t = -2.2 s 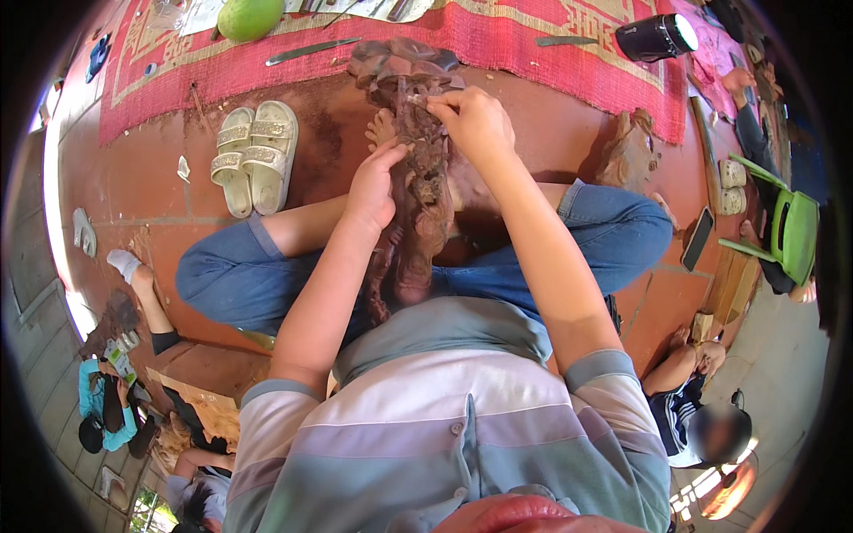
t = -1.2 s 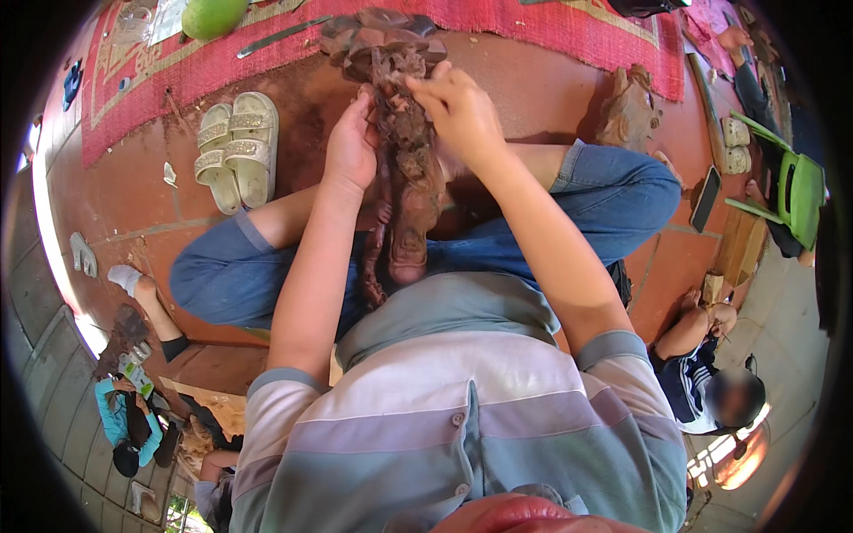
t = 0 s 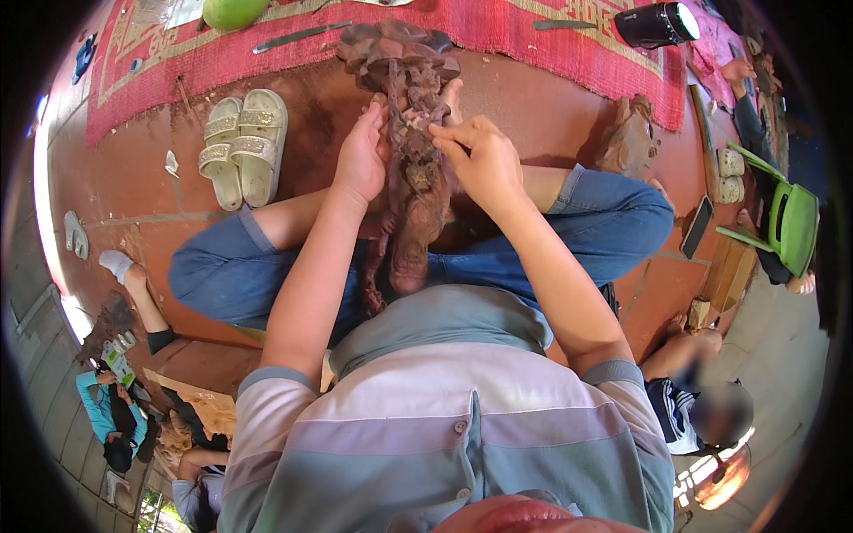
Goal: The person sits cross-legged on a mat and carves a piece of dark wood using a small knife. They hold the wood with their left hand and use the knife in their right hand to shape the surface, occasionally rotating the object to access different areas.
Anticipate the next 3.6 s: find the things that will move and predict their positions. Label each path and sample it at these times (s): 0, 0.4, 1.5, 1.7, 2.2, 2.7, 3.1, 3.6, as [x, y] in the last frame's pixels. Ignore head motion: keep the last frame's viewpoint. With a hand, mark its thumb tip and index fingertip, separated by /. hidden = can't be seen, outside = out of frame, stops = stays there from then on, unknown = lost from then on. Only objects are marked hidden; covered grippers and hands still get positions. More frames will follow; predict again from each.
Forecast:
small carving knife: [426, 127] [426, 130] [423, 124] [411, 104] [431, 125] [424, 127] [428, 131] [413, 100]
right hand: [439, 133]/[437, 125] [437, 144]/[441, 132] [426, 133]/[440, 132] [416, 112]/[428, 110] [439, 133]/[447, 133] [431, 138]/[439, 137] [440, 139]/[445, 136] [423, 100]/[430, 102]

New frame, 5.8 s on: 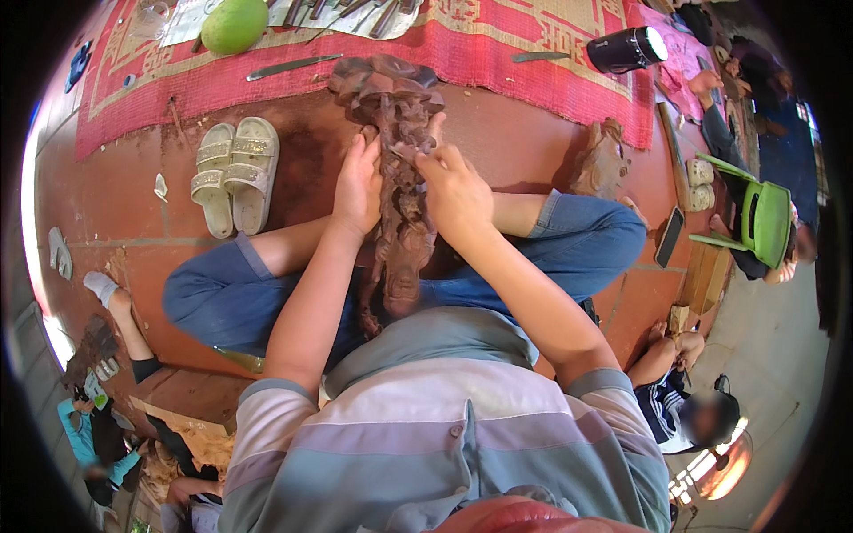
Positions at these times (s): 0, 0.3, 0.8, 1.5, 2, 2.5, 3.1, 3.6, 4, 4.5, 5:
small carving knife: [411, 156] [418, 171] [392, 145] [412, 159] [405, 142] [418, 165] [395, 142] [401, 152] [411, 157] [421, 157] [392, 137]
left hand: [357, 136]/[398, 131] [358, 137]/[395, 134] [353, 141]/[387, 134] [351, 140]/[389, 134] [350, 139]/[390, 132] [348, 139]/[386, 131] [187, 164]/[204, 150] [349, 140]/[378, 132] [354, 142]/[394, 140] stops
right hand: [427, 172]/[417, 161] [426, 177]/[422, 168] [414, 166]/[408, 156] [419, 167]/[424, 162] [415, 152]/[419, 151] [422, 170]/[426, 166] [406, 153]/[411, 148] [409, 158]/[413, 155] [417, 165]/[418, 159] [427, 167]/[428, 158] [404, 146]/[407, 140]

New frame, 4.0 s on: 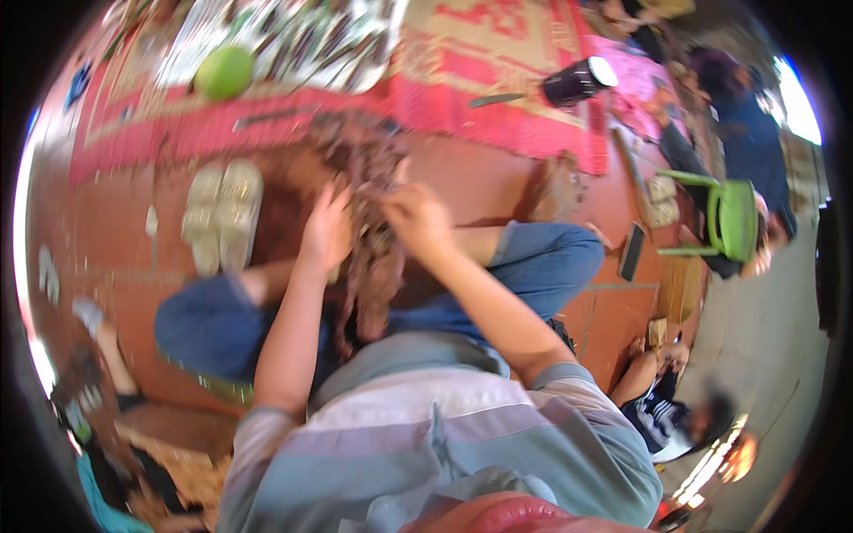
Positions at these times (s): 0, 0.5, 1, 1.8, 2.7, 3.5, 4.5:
small carving knife: [380, 199] [388, 198] [363, 181] [414, 205] [367, 185] [413, 201] [369, 186]
right hand: [385, 205]/[386, 200] [394, 207]/[395, 199] [374, 189]/[376, 183] [418, 211]/[419, 204] [381, 191]/[381, 182] [422, 205]/[420, 197] [387, 190]/[384, 180]

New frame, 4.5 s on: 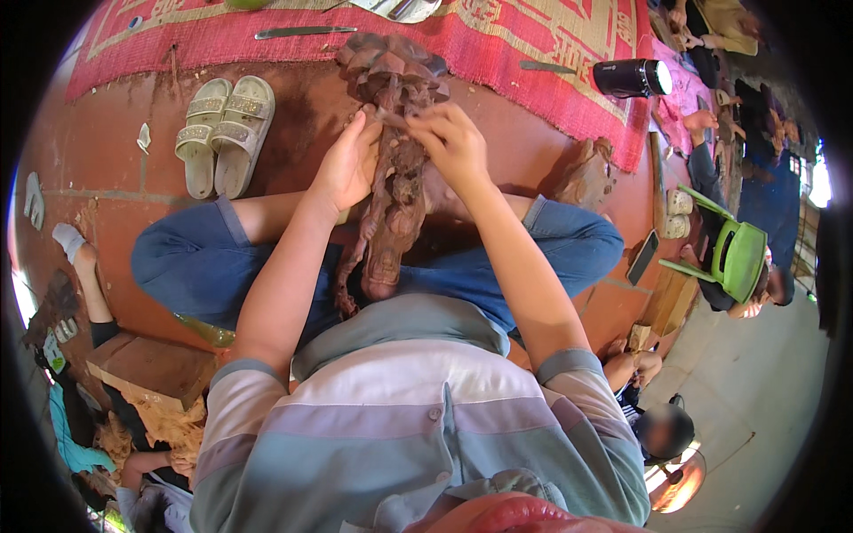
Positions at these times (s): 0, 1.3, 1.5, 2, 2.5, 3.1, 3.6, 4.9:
dark carved wooden statue: [397, 168] [398, 169] [399, 165] [396, 169] [399, 167] [399, 164] [394, 169] [348, 59]
small carving knife: [403, 124] [403, 101] [432, 126] [402, 110] [406, 98] [410, 92] [530, 145] [408, 116]
left hand: [362, 110]/[401, 119] [365, 108]/[403, 119] [362, 110]/[402, 120] [361, 109]/[403, 119] [366, 108]/[407, 122] [361, 114]/[397, 117] [341, 257]/[337, 231] outside
right hand: [422, 132]/[421, 121] [414, 110]/[417, 105] [443, 134]/[443, 128] [416, 115]/[418, 111] [417, 108]/[422, 105] [423, 101]/[423, 97] [525, 158]/[518, 153] [409, 84]/[361, 86]

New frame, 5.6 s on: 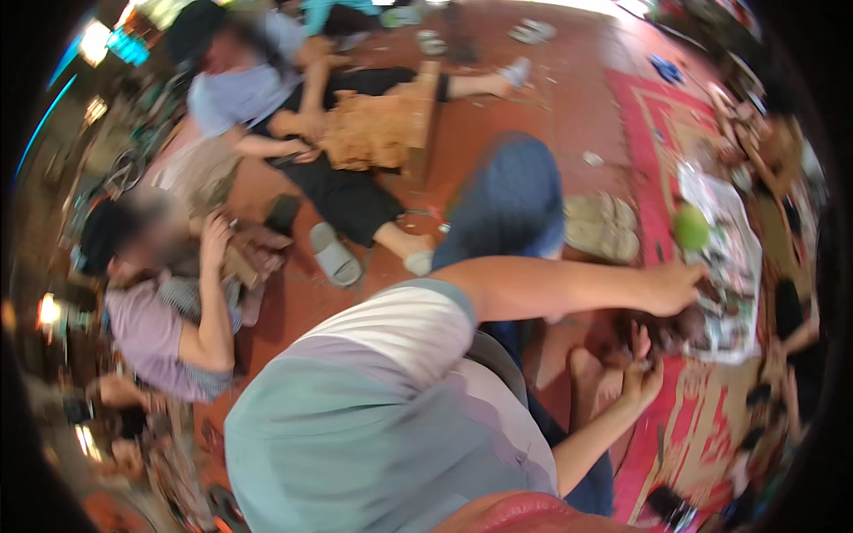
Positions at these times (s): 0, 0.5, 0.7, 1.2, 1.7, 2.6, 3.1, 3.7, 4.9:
dark carved wooden statue: [666, 326] [684, 318] [685, 311] [681, 312] [690, 320] [697, 318] [691, 312] [688, 310] [680, 299]
small carving knife: [650, 357] [647, 391] [624, 422] [616, 396] [658, 400] [710, 390] [710, 365] [654, 399] [672, 330]
left hand: [694, 299]/[702, 279] [712, 276]/[708, 260] [719, 268]/[717, 253] [716, 271]/[718, 266] [735, 268]/[730, 281] [733, 250]/[728, 285] [733, 243]/[729, 270] [734, 243]/[729, 268] [728, 240]/[723, 266]
right hand: [659, 355]/[645, 332] [656, 395]/[651, 381] [631, 424]/[636, 414] [623, 401]/[628, 393] [661, 405]/[667, 397] [704, 380]/[709, 381] [702, 364]/[709, 368] [650, 404]/[653, 404] [660, 345]/[671, 342]

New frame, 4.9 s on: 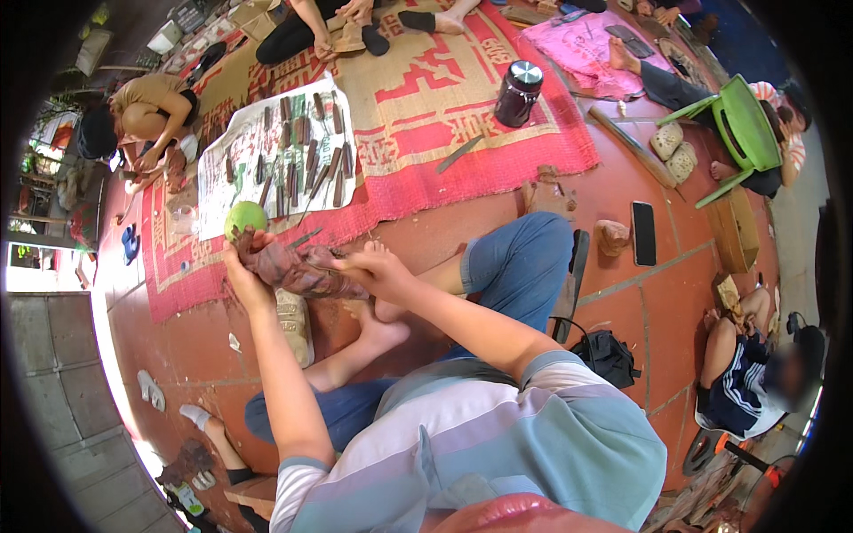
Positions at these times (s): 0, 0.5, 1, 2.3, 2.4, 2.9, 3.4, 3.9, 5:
small carving knife: [333, 264] [387, 259] [372, 242] [322, 253] [376, 262] [362, 239] [321, 253] [367, 262] [345, 258]
right hand: [353, 268]/[344, 259] [384, 267]/[376, 253] [375, 254]/[372, 246] [354, 261]/[345, 248] [386, 264]/[376, 253] [367, 251]/[358, 235] [354, 261]/[344, 249] [378, 263]/[368, 250] [368, 259]/[360, 248]

